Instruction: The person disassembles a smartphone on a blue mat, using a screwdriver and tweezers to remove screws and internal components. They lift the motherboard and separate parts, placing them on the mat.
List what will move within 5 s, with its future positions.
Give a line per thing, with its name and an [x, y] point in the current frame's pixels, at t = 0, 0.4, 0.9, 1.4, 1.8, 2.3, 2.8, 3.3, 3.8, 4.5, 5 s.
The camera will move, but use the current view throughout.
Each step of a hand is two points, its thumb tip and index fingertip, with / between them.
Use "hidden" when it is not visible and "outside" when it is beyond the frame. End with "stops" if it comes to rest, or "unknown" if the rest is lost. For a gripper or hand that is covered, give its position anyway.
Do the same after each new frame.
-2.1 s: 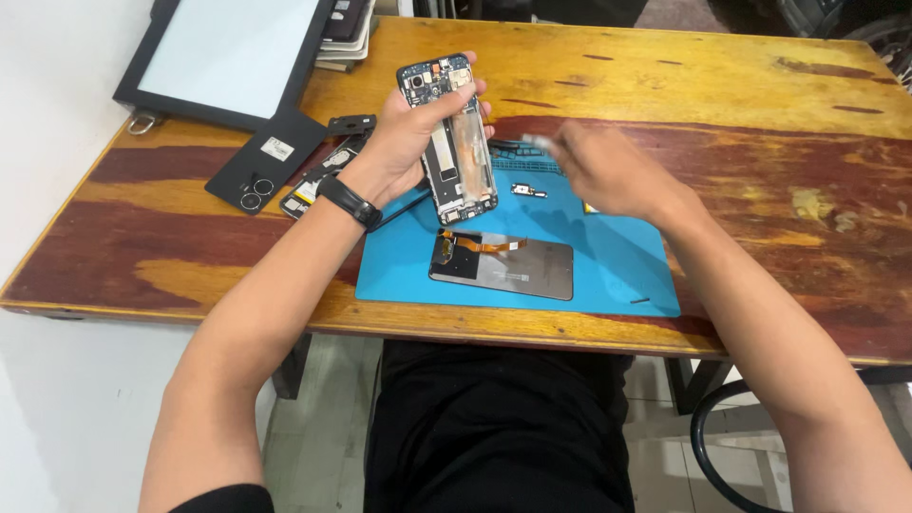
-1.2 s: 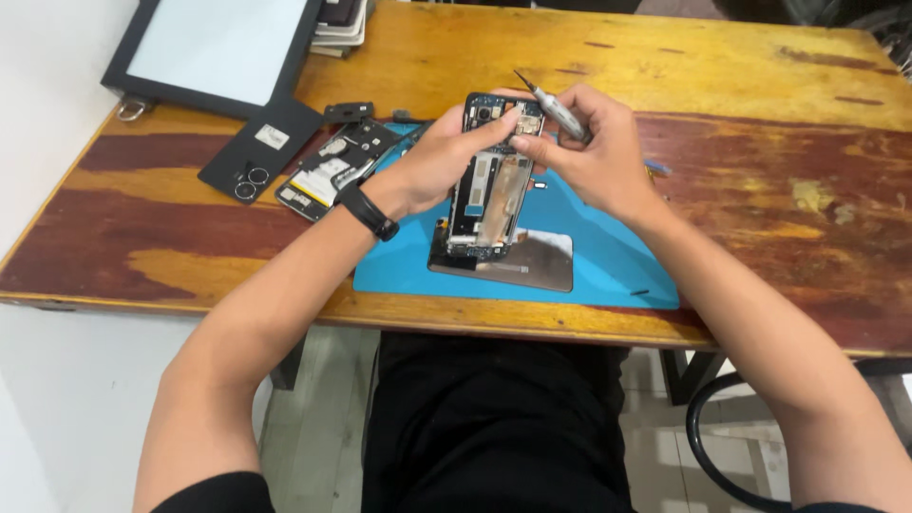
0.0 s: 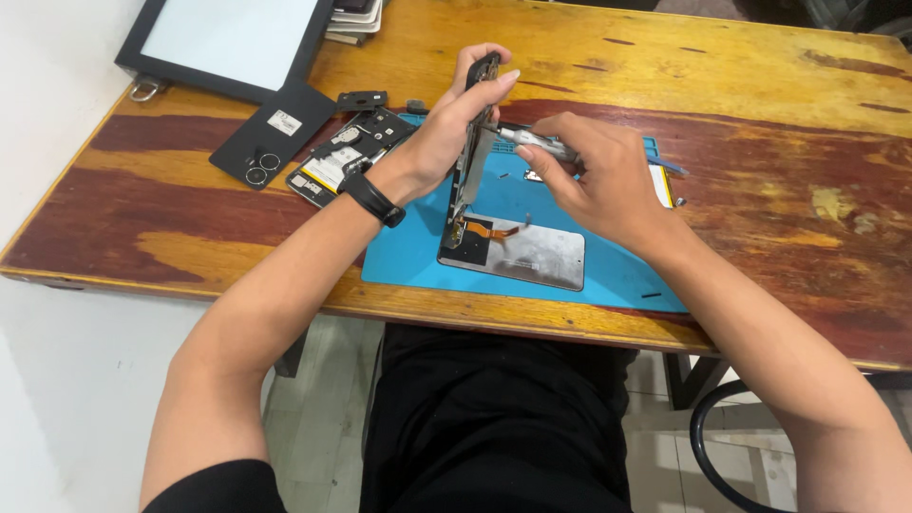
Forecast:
left hand: [502, 79]/[507, 65] [480, 57]/[502, 67] [483, 55]/[506, 66] [480, 59]/[505, 67] [481, 59]/[503, 70] [480, 61]/[501, 71] [481, 59]/[504, 69] [483, 62]/[505, 71] stops

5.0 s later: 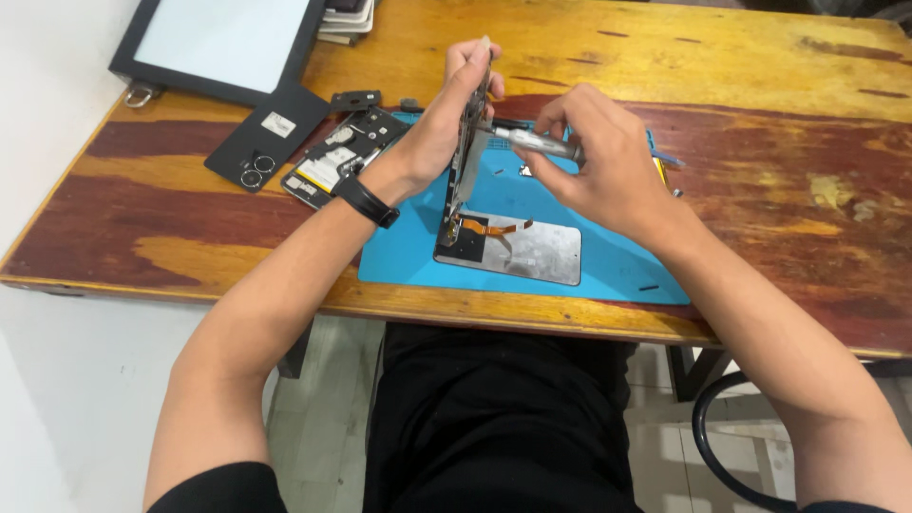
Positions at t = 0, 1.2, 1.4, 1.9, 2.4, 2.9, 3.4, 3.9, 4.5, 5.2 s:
opened smartphone frame with motherboard: [467, 145] [472, 129] [482, 143] [465, 130] [509, 88] [527, 83] [548, 79] [516, 99] [488, 101] [493, 113]
silver precision screwdriver: [532, 141] [541, 142] [544, 139] [537, 134] [565, 100] [568, 99] [569, 105] [555, 106] [542, 120] [544, 117]
left hand: [472, 61]/[497, 65] [489, 183]/[525, 98] [499, 211]/[534, 109] [403, 15]/[495, 23] [437, 35]/[513, 60] [526, 118]/[527, 87] [531, 140]/[539, 92] [504, 89]/[521, 91] [505, 110]/[507, 94] [508, 108]/[513, 102]
right hand: [521, 149]/[546, 128] [538, 147]/[550, 140] [544, 139]/[554, 136] [511, 156]/[545, 147] [538, 107]/[534, 128] [544, 108]/[542, 117] [531, 112]/[536, 127] [541, 109]/[541, 137] [506, 147]/[538, 140] [534, 129]/[541, 130]

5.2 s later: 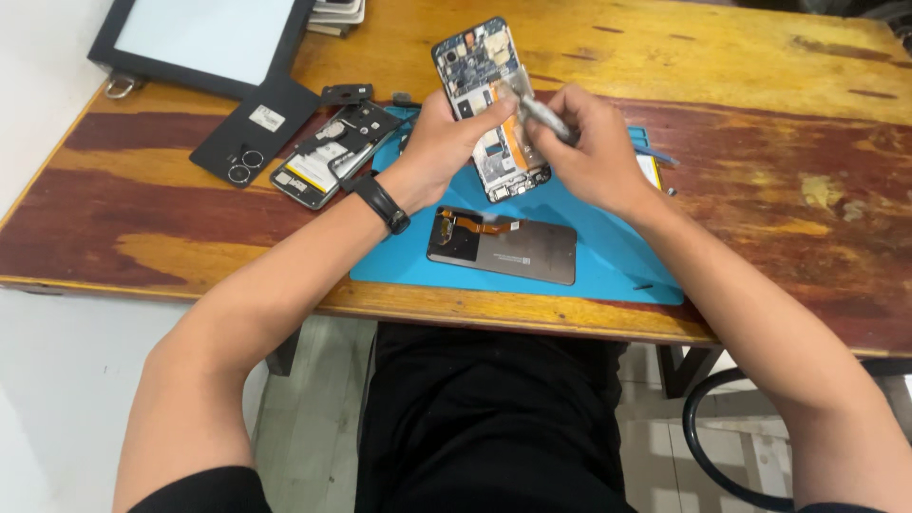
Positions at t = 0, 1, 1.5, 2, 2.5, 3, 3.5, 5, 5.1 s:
opened smartphone frame with motherboard: [492, 111] [466, 127] [444, 118] [445, 117] [445, 117] [444, 116] [449, 116] [435, 126] [438, 130]
silver precision screwdriver: [543, 115] [522, 148] [503, 163] [497, 167] hidden hidden hidden [541, 199] [541, 199]
thin metal tool with blue end: [653, 154] [653, 154] [653, 154] [653, 154] [653, 154] [653, 154] [653, 154] [589, 118] [577, 114]
left hand: [507, 106]/[512, 100] [450, 55]/[521, 59] [416, 41]/[489, 66] [413, 34]/[486, 68] [418, 40]/[470, 78] [422, 48]/[471, 82] [423, 48]/[470, 84] [388, 17]/[474, 99] [395, 17]/[478, 102]
right hand: [533, 127]/[540, 129] [499, 160]/[516, 159] [503, 171]/[509, 161] [497, 186]/[479, 153] [503, 189]/[466, 158] [499, 186]/[464, 156] [493, 175]/[468, 131] [598, 124]/[599, 116] [588, 124]/[591, 116]

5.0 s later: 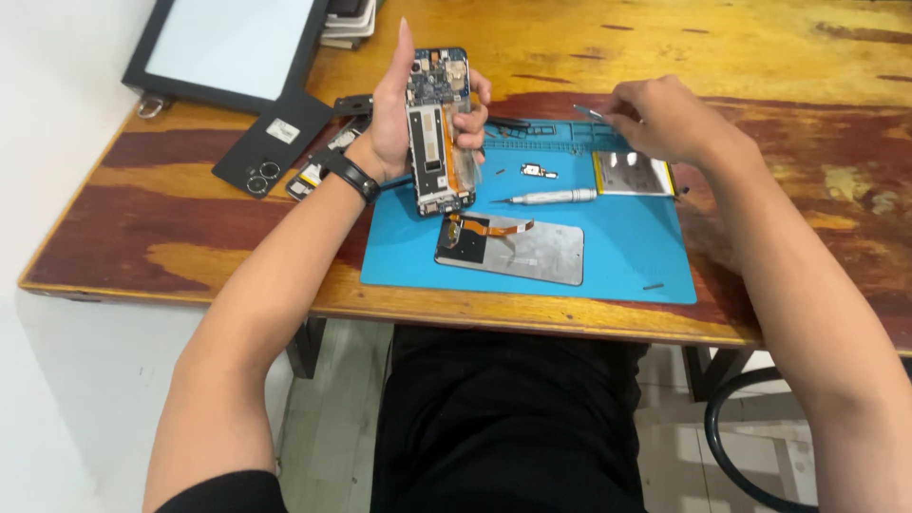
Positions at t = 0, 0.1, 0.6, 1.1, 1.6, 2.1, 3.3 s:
opened smartphone frame with motherboard: [440, 131] [444, 135] [451, 136] [455, 122] [468, 137] [477, 132] [474, 128]
thin metal tool with blue end: [598, 115] [583, 112] [497, 138] hidden hidden hidden hidden
left hand: [391, 29]/[478, 102] [397, 28]/[483, 106] [426, 38]/[492, 103] [409, 66]/[498, 45] [473, 102]/[498, 79] [498, 99]/[511, 88] [471, 111]/[513, 82]
right hand: [611, 121]/[613, 112] [600, 121]/[603, 112] [522, 166]/[488, 127] [514, 182]/[482, 142] [519, 207]/[483, 154] [513, 202]/[490, 146] [507, 196]/[489, 150]

